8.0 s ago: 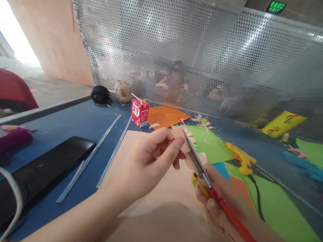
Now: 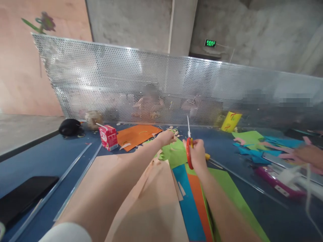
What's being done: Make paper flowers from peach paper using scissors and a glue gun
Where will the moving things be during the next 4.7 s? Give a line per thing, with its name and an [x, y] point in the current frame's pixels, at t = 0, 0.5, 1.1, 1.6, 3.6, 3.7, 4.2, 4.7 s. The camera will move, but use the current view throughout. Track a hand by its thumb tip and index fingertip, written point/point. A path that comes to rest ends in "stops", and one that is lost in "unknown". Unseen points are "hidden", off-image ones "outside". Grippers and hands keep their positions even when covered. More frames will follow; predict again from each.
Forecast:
scissors with red and yellow handles: [190, 143] [177, 148] [164, 162] [161, 161] [164, 167] [164, 166] [165, 165] [159, 175]
peach paper strip: [146, 178] [146, 178] [129, 190] [142, 176] [144, 176] [144, 175] [143, 177] [137, 200]
right hand: [185, 139]/[194, 143] [173, 147]/[181, 147] [153, 163]/[164, 158] [150, 168]/[160, 160] [145, 177]/[156, 169] [145, 178]/[157, 170] [153, 176]/[156, 166] [146, 192]/[154, 178]

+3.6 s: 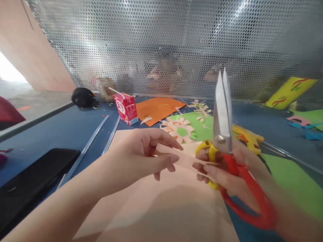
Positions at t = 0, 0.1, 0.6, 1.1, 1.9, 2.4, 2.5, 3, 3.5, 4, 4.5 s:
scissors with red and yellow handles: [226, 151] [226, 150] [234, 150] [215, 162] [215, 161] [221, 161] [225, 162] [226, 162] [227, 157] [230, 157] [231, 160]
peach paper strip: [184, 160] [184, 158] [184, 161] [182, 189] [186, 172] [186, 178] [186, 176] [183, 179] [181, 174] [179, 178] [180, 180]
left hand: [178, 158]/[180, 152] [178, 155]/[179, 149] [175, 154]/[177, 146] [166, 183]/[174, 177] [173, 166]/[171, 164] [174, 167]/[173, 164] [174, 166]/[175, 165] [172, 171]/[176, 165] [166, 170]/[174, 163] [165, 162]/[172, 160] [165, 168]/[173, 168]
right hand: [192, 163]/[205, 152] [193, 165]/[207, 153] [209, 165]/[209, 149] [195, 185]/[207, 166] [198, 188]/[205, 160] [194, 184]/[207, 165] [195, 187]/[209, 167] [202, 187]/[210, 165] [199, 179]/[210, 160] [202, 181]/[212, 163] [202, 182]/[214, 164]

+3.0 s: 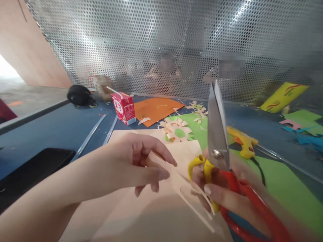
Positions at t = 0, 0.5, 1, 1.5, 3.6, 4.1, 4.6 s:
scissors with red and yellow handles: [222, 166] [223, 160] [225, 162] [227, 164] [202, 170] [218, 150] [226, 149]
peach paper strip: [181, 185] [178, 177] [176, 178] [180, 181] [195, 199] [190, 158] [193, 154]
left hand: [169, 174]/[173, 168] [164, 173]/[171, 166] [163, 165]/[169, 163] [162, 171]/[170, 170] [187, 191]/[184, 160] [199, 176]/[188, 175] [195, 168]/[188, 173]
right hand: [198, 192]/[206, 169] [196, 182]/[207, 164] [199, 184]/[208, 166] [198, 185]/[210, 167] [187, 187]/[198, 167] [192, 162]/[206, 152] [196, 160]/[210, 150]

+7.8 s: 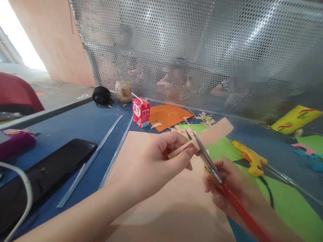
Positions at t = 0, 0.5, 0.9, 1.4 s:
right hand: [204, 188]/[209, 178] [206, 184]/[210, 178] [204, 188]/[212, 181] [207, 187]/[215, 181]

